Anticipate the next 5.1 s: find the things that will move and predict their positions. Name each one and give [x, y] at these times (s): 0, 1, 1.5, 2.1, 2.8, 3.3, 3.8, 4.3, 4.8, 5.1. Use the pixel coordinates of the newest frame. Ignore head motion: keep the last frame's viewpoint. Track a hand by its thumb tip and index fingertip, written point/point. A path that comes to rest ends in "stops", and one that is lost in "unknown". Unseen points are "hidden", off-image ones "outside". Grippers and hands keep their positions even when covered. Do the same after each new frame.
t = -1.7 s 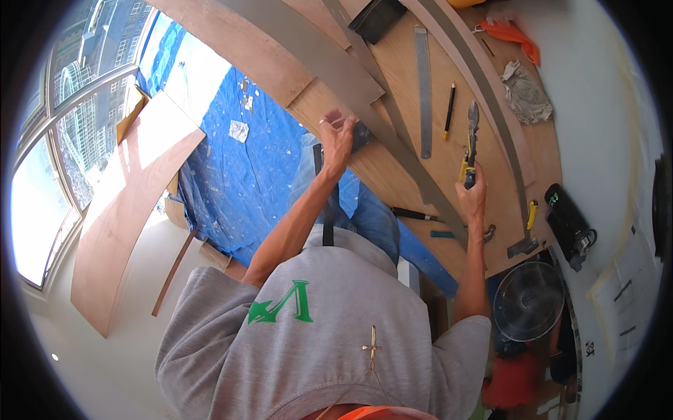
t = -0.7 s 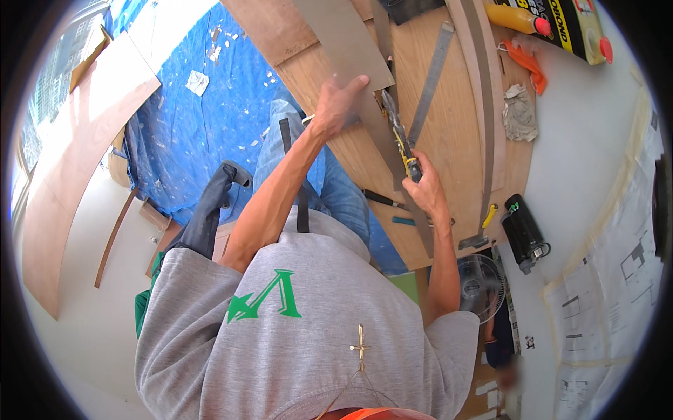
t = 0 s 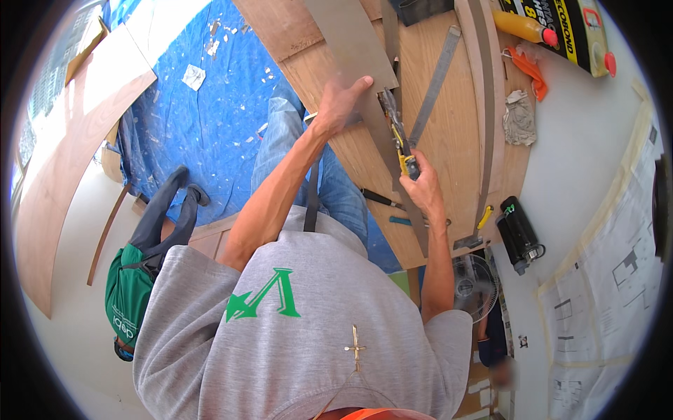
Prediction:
yellow-handled tin snips: [400, 135] [399, 136] [398, 136] [398, 136] [398, 133] [396, 131] [397, 128] [396, 127] [396, 125] [395, 121]
right hand: [404, 174]/[406, 153] [402, 175]/[405, 154] [403, 175]/[405, 157] [397, 172]/[406, 157] [399, 169]/[407, 155] [397, 166]/[405, 152] [397, 164]/[405, 149] [395, 163]/[404, 150] [392, 159]/[403, 148] [392, 158]/[402, 147]

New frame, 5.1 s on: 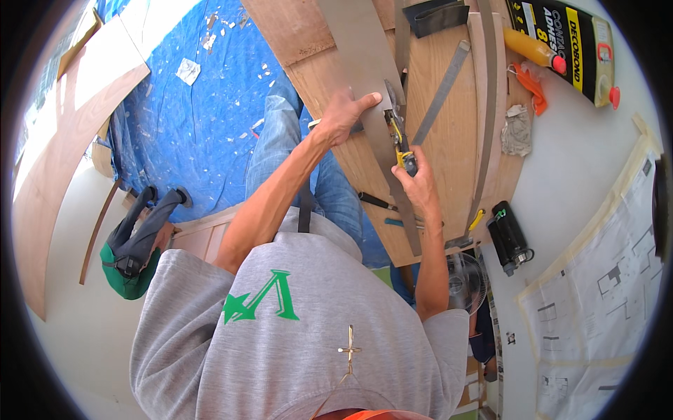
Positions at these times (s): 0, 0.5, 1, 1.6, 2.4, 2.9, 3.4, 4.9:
yellow-handled tin snips: [399, 130] [399, 128] [400, 128] [399, 125] [398, 122] [397, 119] [394, 116] [385, 110]
right hand: [395, 167]/[404, 155] [396, 165]/[405, 154] [398, 165]/[407, 152] [396, 165]/[404, 150] [394, 160]/[403, 148] [392, 158]/[400, 147] [387, 153]/[395, 143] [376, 132]/[382, 140]

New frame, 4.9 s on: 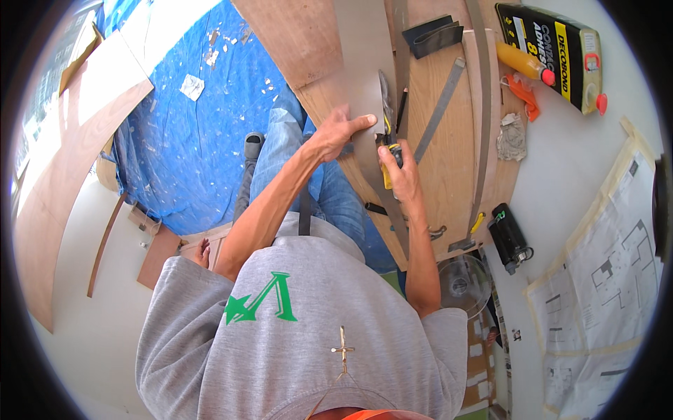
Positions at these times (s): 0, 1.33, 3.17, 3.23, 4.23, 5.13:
yellow-handled tin snips: [388, 128] [383, 122] [380, 118] [379, 118] [375, 110] [369, 104]
long grey-brown laminate strip: [363, 52] [353, 41] [351, 39] [351, 40] [352, 25] [342, 3]
left hand: [375, 117]/[375, 109] [358, 67]/[358, 66] [354, 73]/[357, 69] [354, 74]/[356, 70] [352, 69]/[354, 64] [342, 38]/[346, 36]
right hand: [381, 149]/[386, 155] [374, 144]/[383, 142] [372, 136]/[374, 137] [372, 135]/[373, 140] [368, 123]/[369, 129] [362, 123]/[370, 126]

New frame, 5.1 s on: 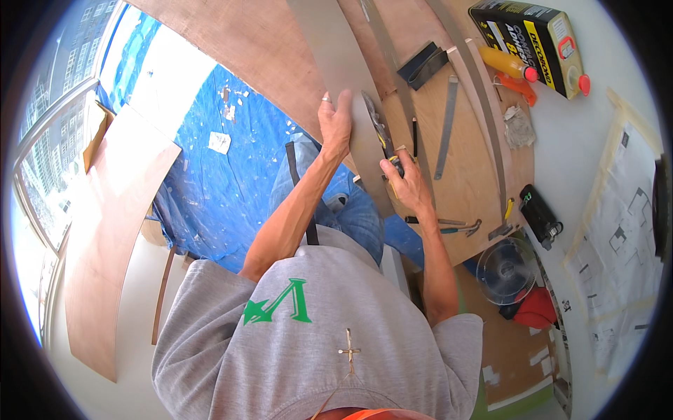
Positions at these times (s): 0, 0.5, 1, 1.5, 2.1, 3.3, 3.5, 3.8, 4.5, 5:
yellow-handled tin snips: [386, 143] [383, 146] [389, 154] [423, 186] [439, 186] [563, 252] [522, 214] [491, 197] [415, 185] [208, 146]
long grey-brown laminate strip: [336, 58] [335, 55] [321, 52] [330, 44] [317, 42] [375, 111] [346, 112] [321, 102] [257, 43] [294, 52]
left hand: [348, 92]/[350, 87] [343, 92]/[345, 86] [333, 85]/[335, 76] [339, 73]/[344, 65] [349, 91]/[352, 80] [260, 48]/[266, 33] [219, 60]/[226, 33] [195, 69]/[203, 51] [202, 51]/[214, 52] [242, 62]/[258, 67]
right hand: [384, 163]/[392, 159] [379, 161]/[384, 163] [390, 183]/[398, 169] [404, 215]/[404, 193] [424, 219]/[418, 193] [537, 288]/[566, 273] [502, 244]/[529, 233] [475, 213]/[501, 207] [387, 179]/[417, 181] [200, 144]/[214, 125]

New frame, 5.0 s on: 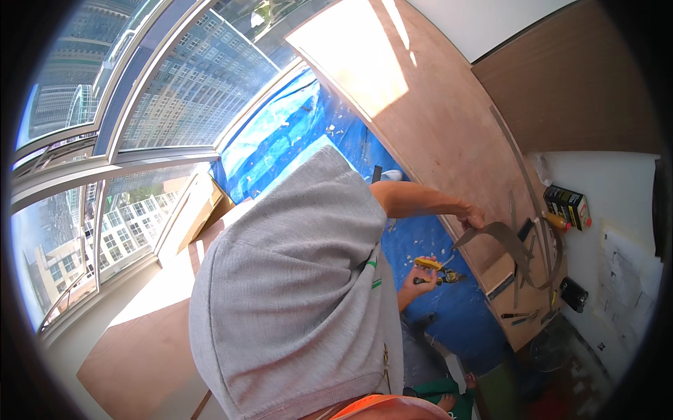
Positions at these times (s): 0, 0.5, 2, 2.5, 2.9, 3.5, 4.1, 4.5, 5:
yellow-handled tin snips: [439, 273] [451, 252] hidden hidden hidden [354, 197] [340, 155] stops
long grey-brown laminate strip: [505, 235] [495, 228] [504, 192] [498, 190] [491, 179] [449, 193] [412, 179] [406, 177] [406, 180]
left hand: [477, 232]/[479, 235] [452, 230]/[455, 229] [484, 191]/[490, 197] [485, 178]/[489, 184] [461, 181]/[462, 188] [404, 160]/[407, 164] [396, 157]/[399, 158] stops
right hand: [435, 271]/[441, 261] [455, 253]/[457, 243] [491, 197]/[487, 197] [491, 188]/[486, 189] [453, 221]/[448, 219] [337, 179]/[344, 184] [318, 138]/[328, 146] [319, 129]/[328, 139] [324, 131]/[332, 142]

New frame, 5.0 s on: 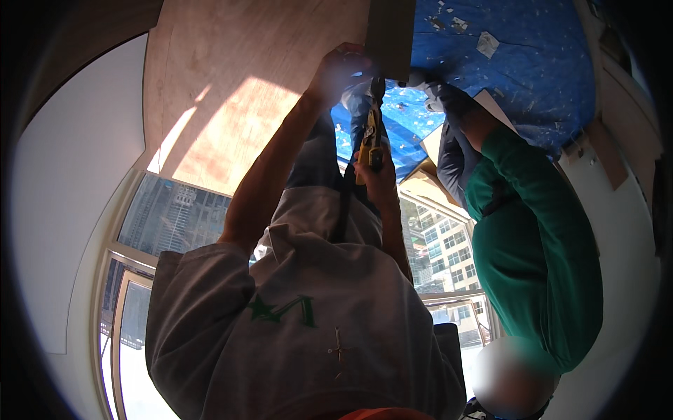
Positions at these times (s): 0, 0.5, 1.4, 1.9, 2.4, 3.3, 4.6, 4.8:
yellow-handled tin snips: [372, 128] [372, 128] [369, 122] [369, 120] [370, 117] [369, 114] [363, 107] [362, 105]
right hand: [357, 164]/[365, 145] [357, 163]/[366, 145] [354, 161]/[363, 146] [353, 158]/[362, 144] [353, 154]/[362, 141] [352, 147]/[361, 133] [348, 137]/[356, 125] [345, 139]/[354, 130]

